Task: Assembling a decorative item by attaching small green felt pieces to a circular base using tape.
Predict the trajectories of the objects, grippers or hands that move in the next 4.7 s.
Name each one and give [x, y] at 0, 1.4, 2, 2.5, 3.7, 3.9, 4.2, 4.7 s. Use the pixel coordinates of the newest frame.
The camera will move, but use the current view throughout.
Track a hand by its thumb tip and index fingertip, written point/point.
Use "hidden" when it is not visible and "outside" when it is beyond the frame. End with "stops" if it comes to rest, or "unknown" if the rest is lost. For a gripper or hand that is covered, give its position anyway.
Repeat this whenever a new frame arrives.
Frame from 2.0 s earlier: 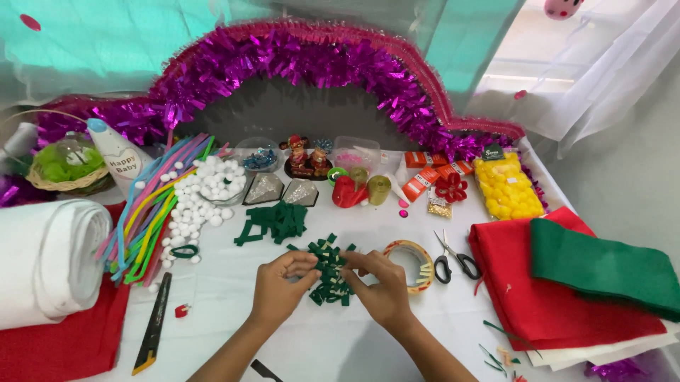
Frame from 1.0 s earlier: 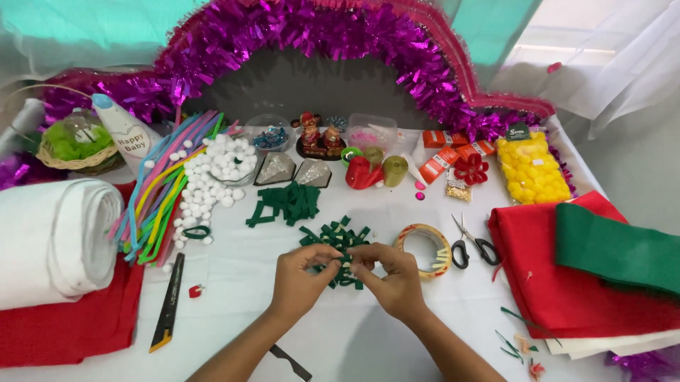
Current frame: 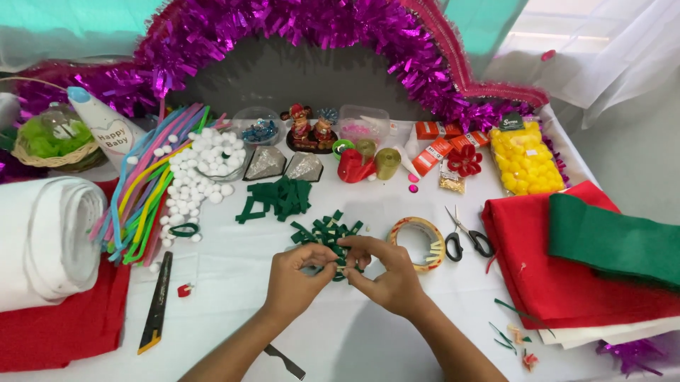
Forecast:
small green felt strip: [341, 262] [345, 266] [342, 269] [342, 268] [347, 283] [345, 277] [344, 270] [309, 261]
left hand: [335, 266]/[336, 258] [338, 270]/[341, 261] [339, 269]/[338, 260] [338, 272]/[340, 261] [348, 285]/[349, 277] [343, 273]/[342, 267] [340, 269]/[338, 260] [325, 257]/[325, 251]
right hand: [346, 267]/[339, 244] [345, 265]/[340, 239] [347, 266]/[342, 264] [347, 265]/[342, 261] [342, 288]/[351, 267] [343, 279]/[351, 260] [347, 269]/[348, 262] [372, 234]/[369, 234]

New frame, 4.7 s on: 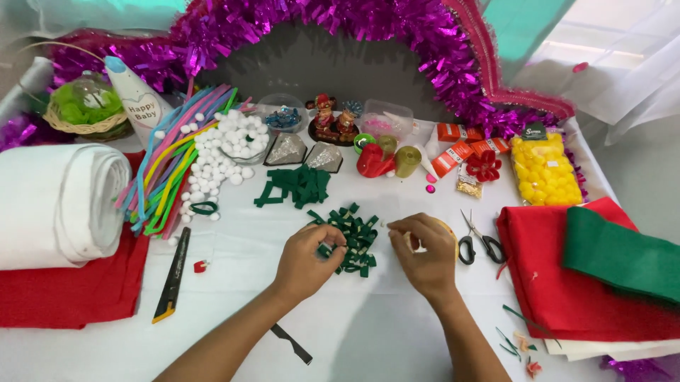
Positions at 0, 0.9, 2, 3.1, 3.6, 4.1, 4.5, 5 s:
small green felt strip: [325, 250] [318, 225] hidden hidden hidden hidden hidden hidden
small green felt strip: hidden hidden [272, 202] [353, 246] [361, 259] [358, 259] [357, 256] [350, 253]
left hand: [341, 248]/[343, 242] [306, 225]/[321, 221] [263, 206]/[266, 205] [341, 248]/[343, 243] [341, 260]/[358, 253] [356, 262]/[359, 254] [354, 259]/[352, 246] [351, 257]/[350, 246]
right hand: [392, 230]/[389, 229] [450, 247]/[441, 245] [460, 220]/[452, 220] [364, 256]/[369, 238] [369, 253]/[376, 236] [363, 259]/[368, 241] [369, 256]/[368, 240] [376, 247]/[371, 243]

